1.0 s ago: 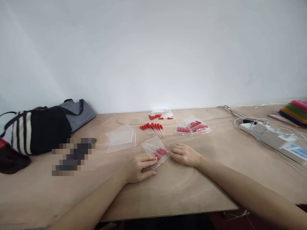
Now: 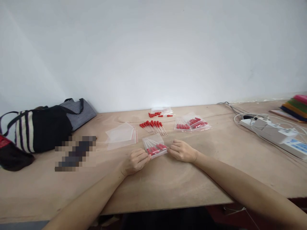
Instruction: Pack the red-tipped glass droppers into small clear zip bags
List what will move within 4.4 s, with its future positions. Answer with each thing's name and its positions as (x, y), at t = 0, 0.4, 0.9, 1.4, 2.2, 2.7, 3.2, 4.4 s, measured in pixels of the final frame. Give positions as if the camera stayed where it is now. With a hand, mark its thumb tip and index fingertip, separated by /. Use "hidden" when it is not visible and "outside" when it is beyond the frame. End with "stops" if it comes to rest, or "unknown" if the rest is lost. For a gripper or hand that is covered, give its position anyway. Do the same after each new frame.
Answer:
clear zip bag of red droppers: (155, 146) (155, 146) (154, 145) (155, 145) (157, 148) (139, 130) hidden (127, 125)
small clear zip bag: hidden hidden hidden hidden hidden hidden (125, 138) (134, 144)
left hand: (150, 157)/(151, 161) (153, 158)/(154, 159) (153, 156)/(155, 158) (155, 156)/(158, 157) (155, 169)/(158, 149) (131, 134)/(136, 130) unknown
right hand: (169, 152)/(170, 153) (166, 153)/(168, 154) (163, 153)/(164, 156) (160, 157)/(160, 158) (173, 148)/(172, 151) (171, 149)/(168, 143) (172, 147)/(169, 147) (172, 148)/(169, 148)

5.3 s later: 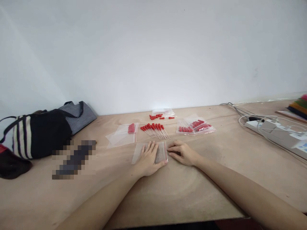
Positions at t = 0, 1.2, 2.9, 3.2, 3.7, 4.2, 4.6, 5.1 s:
small clear zip bag: (150, 153) (148, 155) (152, 152) (156, 152) (156, 152) (156, 157) stops
red-tipped glass dropper: (165, 130) (165, 130) (168, 127) (180, 138) (165, 152) (159, 159) (157, 161) (156, 159)
left hand: (168, 162)/(159, 144) (163, 157)/(158, 143) (159, 161)/(157, 145) (163, 162)/(161, 146) (166, 162)/(162, 142) (151, 169)/(153, 150) stops
right hand: (170, 155)/(166, 152) (170, 176)/(159, 162) (168, 126)/(167, 119) (180, 134)/(185, 129) (169, 151)/(172, 149) (168, 157)/(171, 154) (165, 159)/(167, 157) (165, 131)/(167, 130)

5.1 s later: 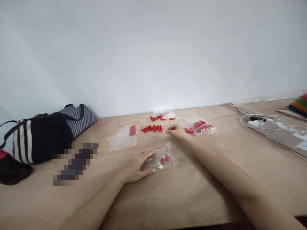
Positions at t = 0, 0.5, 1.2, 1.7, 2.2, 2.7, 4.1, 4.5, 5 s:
red-tipped glass dropper: (164, 132) (165, 132) (175, 133) (181, 143) (185, 141) (170, 153) hidden hidden hidden
red-tipped glass dropper: hidden hidden (171, 133) (171, 133) (171, 133) (171, 133) hidden (181, 143) (162, 157)
right hand: (166, 132)/(168, 131) (162, 132)/(166, 133) (171, 136)/(176, 128) (180, 141)/(184, 138) (187, 133)/(190, 136) (170, 155)/(171, 151) unknown

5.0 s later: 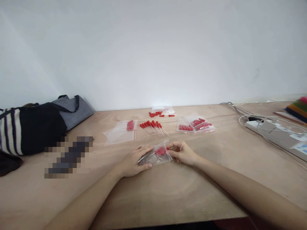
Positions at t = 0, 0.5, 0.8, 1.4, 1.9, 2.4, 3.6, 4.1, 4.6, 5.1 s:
red-tipped glass dropper: (160, 153) (155, 157) hidden hidden hidden hidden hidden hidden hidden hidden
red-tipped glass dropper: (163, 128) (163, 128) (163, 128) (163, 128) (163, 130) hidden (162, 149) (154, 151) hidden hidden
right hand: (166, 152)/(166, 151) (163, 157)/(160, 152) (163, 154)/(165, 151) (166, 149)/(166, 148) (162, 131)/(162, 128) unknown

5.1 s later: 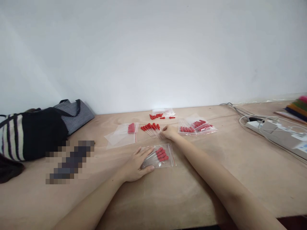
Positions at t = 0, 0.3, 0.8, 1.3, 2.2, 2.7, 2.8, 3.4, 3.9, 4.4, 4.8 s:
small clear zip bag: (159, 156) (159, 156) (159, 156) (158, 156) (159, 157) (159, 157) (160, 157) (159, 156) (158, 156) (157, 158) (179, 157)
red-tipped glass dropper: (161, 131) (163, 132) (174, 139) (176, 141) (183, 142) (176, 144) (176, 144) (164, 148) (156, 152) hidden hidden
right hand: (161, 135)/(162, 134) (162, 137)/(163, 136) (176, 145)/(177, 139) (173, 143)/(174, 137) (185, 138)/(190, 137) (178, 143)/(183, 142) (179, 142)/(184, 141) (169, 145)/(170, 145) (163, 147)/(163, 147) (161, 149)/(167, 150) (193, 156)/(194, 157)

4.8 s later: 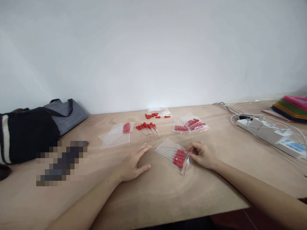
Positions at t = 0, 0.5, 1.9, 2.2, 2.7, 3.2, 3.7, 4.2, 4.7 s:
small clear zip bag: (173, 155) (178, 148) (174, 141) stops
left hand: (149, 165)/(151, 147) (178, 172)/(179, 157) (166, 149)/(166, 151) (167, 149)/(165, 152) (167, 149)/(166, 151) (167, 148)/(167, 150) (166, 148)/(167, 149) (167, 148)/(169, 148) (169, 148)/(169, 151)
right hand: (187, 154)/(187, 154) (190, 153)/(192, 155) (185, 150)/(185, 153) (183, 149)/(182, 150) (181, 149)/(180, 150) (176, 147)/(176, 150) (177, 148)/(176, 149) (174, 148)/(173, 149) (178, 148)/(177, 149)

